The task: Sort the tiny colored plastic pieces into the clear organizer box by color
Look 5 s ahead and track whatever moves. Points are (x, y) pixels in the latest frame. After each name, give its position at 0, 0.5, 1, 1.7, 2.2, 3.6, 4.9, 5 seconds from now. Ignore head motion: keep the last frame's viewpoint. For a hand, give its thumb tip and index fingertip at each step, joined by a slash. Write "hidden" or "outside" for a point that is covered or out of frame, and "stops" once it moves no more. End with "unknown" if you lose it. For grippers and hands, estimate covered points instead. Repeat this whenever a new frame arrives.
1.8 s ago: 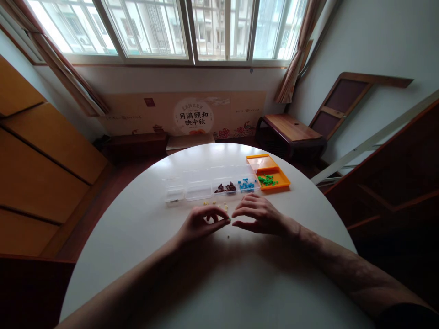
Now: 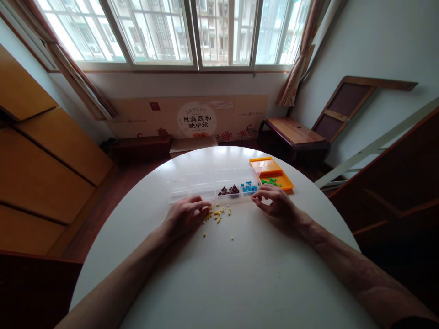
tiny yellow plastic piece: (209, 211) (208, 211) (201, 193) hidden hidden hidden hidden hidden
tiny yellow plastic piece: hidden hidden hidden (216, 209) (213, 210) (200, 192) hidden hidden
tiny yellow plastic piece: (229, 214) (229, 214) (229, 214) (229, 214) (229, 214) (230, 210) (222, 212) (215, 204)
left hand: (207, 209)/(210, 209) (207, 208)/(208, 210) (198, 195)/(201, 192) (212, 211)/(218, 207) (211, 209)/(213, 209) (198, 194)/(200, 194) (219, 212)/(220, 212) (213, 204)/(213, 205)
right hand: (255, 199)/(255, 203) (254, 199)/(254, 203) (254, 200)/(254, 204) (253, 202)/(254, 205) (250, 206)/(252, 209) (235, 212)/(233, 212) (229, 214)/(230, 212) (230, 211)/(232, 210)

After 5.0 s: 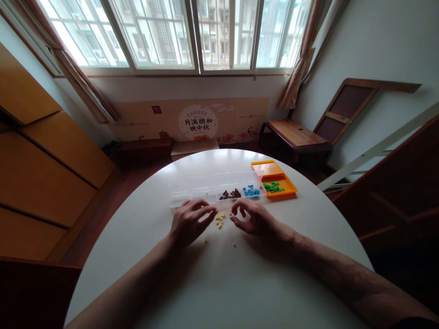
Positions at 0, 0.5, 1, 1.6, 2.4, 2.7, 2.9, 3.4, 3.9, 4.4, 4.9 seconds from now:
tiny yellow plastic piece: (217, 210) (202, 199) hidden hidden hidden hidden hidden hidden hidden hidden hidden
tiny yellow plastic piece: hidden hidden (232, 215) (225, 218) (211, 204) (203, 202) hidden hidden hidden hidden hidden
tiny yellow plastic piece: hidden hidden hidden hidden hidden hidden (232, 212) (231, 211) (228, 218) (228, 221) (202, 200)
left hand: (215, 210)/(215, 211) (200, 199)/(201, 200) (200, 199)/(200, 201) (222, 221)/(223, 220) (208, 204)/(208, 206) (201, 200)/(201, 202) (201, 201)/(201, 202) (208, 205)/(208, 206) (225, 222)/(228, 222) (226, 223)/(227, 224) (200, 200)/(200, 201)

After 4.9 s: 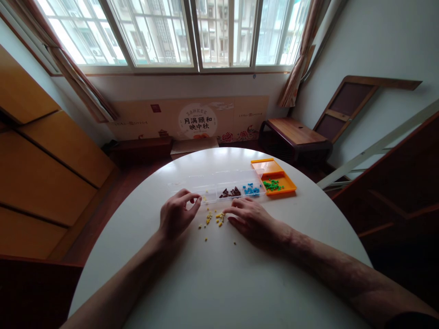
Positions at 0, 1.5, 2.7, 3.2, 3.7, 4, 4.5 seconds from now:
tiny yellow plastic piece: (224, 215) (225, 217) (203, 202) hidden hidden hidden hidden
tiny yellow plastic piece: hidden hidden (220, 224) (220, 224) (221, 223) (222, 223) (206, 201)
left hand: (199, 199)/(199, 200) (224, 217)/(224, 217) (202, 201)/(202, 203) (213, 213)/(214, 215) (222, 226)/(220, 222) (219, 221)/(219, 224) (203, 201)/(204, 203)

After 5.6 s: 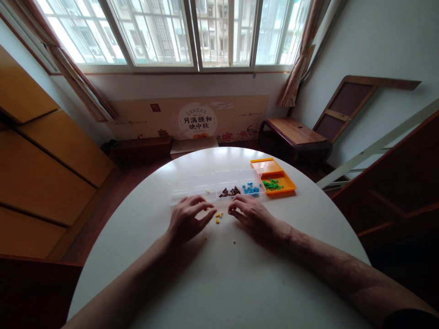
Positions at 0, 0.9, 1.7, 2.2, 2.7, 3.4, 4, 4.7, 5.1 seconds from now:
tiny pale yellow plastic piece: (235, 242) (235, 242) (235, 242) (235, 242) (235, 242) (235, 242) (237, 238) (232, 233) (230, 213)
tiny yellow plastic piece: hidden hidden (228, 217) (228, 212) (227, 216) (205, 199) hidden hidden hidden
left hand: (214, 209)/(212, 209) (208, 202)/(209, 203) (202, 199)/(203, 200) (218, 212)/(216, 211) (225, 216)/(225, 216) (204, 200)/(204, 201) (202, 199)/(203, 200) (202, 199)/(202, 199) (217, 215)/(218, 216)
right hand: (230, 212)/(231, 214) (229, 221)/(226, 216) (230, 219)/(230, 220) (231, 213)/(231, 215) (230, 214)/(229, 214) (232, 229)/(233, 228) (241, 244)/(236, 239) (236, 234)/(236, 236) (232, 213)/(232, 214)

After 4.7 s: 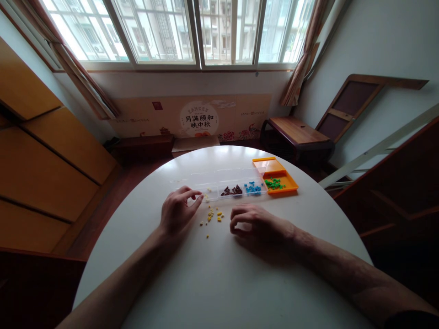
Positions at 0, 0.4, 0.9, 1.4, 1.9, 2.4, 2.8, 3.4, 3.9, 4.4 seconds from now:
tiny pale yellow plastic piece: (231, 230) (229, 210) (227, 212) (228, 214) (215, 199) (203, 193) hidden hidden hidden hidden
left hand: (201, 196)/(201, 196) (216, 213)/(218, 213) (226, 215)/(227, 216) (227, 216)/(228, 216) (214, 201)/(215, 201) (201, 194)/(203, 194) stops
right hand: (235, 231)/(235, 234) (232, 210)/(232, 211) (229, 214)/(229, 213) (229, 216)/(231, 214) (232, 216)/(231, 214) (234, 217)/(231, 214) (234, 218)/(231, 215) (235, 218)/(230, 214) (231, 221)/(221, 215) (230, 218)/(229, 220)

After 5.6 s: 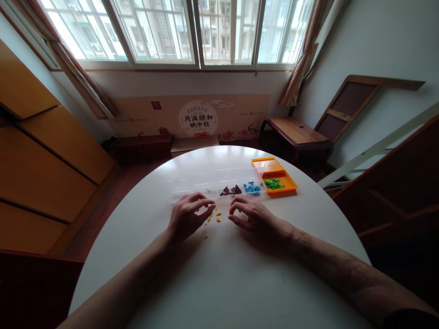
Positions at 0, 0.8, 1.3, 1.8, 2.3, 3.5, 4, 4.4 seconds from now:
tiny yellow plastic piece: hidden (211, 212) (211, 211) (202, 193) hidden hidden hidden hidden
tiny yellow plastic piece: hidden hidden hidden (208, 217) (209, 214) (209, 207) stops
left hand: (213, 205)/(213, 205) (210, 212)/(213, 212) (211, 211)/(211, 214) (201, 194)/(202, 194) (209, 213)/(210, 215) (207, 206)/(206, 209) stops

